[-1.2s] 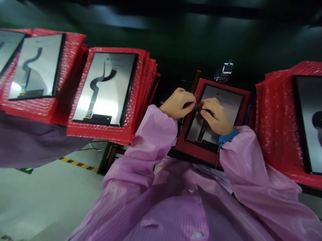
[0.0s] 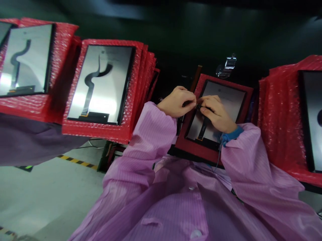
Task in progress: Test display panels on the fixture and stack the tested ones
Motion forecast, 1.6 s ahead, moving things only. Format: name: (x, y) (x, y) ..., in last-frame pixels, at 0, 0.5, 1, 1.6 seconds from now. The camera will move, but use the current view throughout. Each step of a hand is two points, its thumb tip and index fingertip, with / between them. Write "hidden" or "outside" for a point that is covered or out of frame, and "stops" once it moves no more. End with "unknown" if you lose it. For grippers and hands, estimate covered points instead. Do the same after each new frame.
orange test ribbon cable with connector: (194, 104) (196, 104) (196, 103) (187, 100)
left hand: (194, 104)/(193, 108) (195, 106)/(193, 108) (197, 104)/(194, 105) (186, 138)/(186, 129)
right hand: (200, 108)/(203, 113) (199, 110)/(203, 114) (198, 110)/(201, 114) (224, 118)/(224, 112)

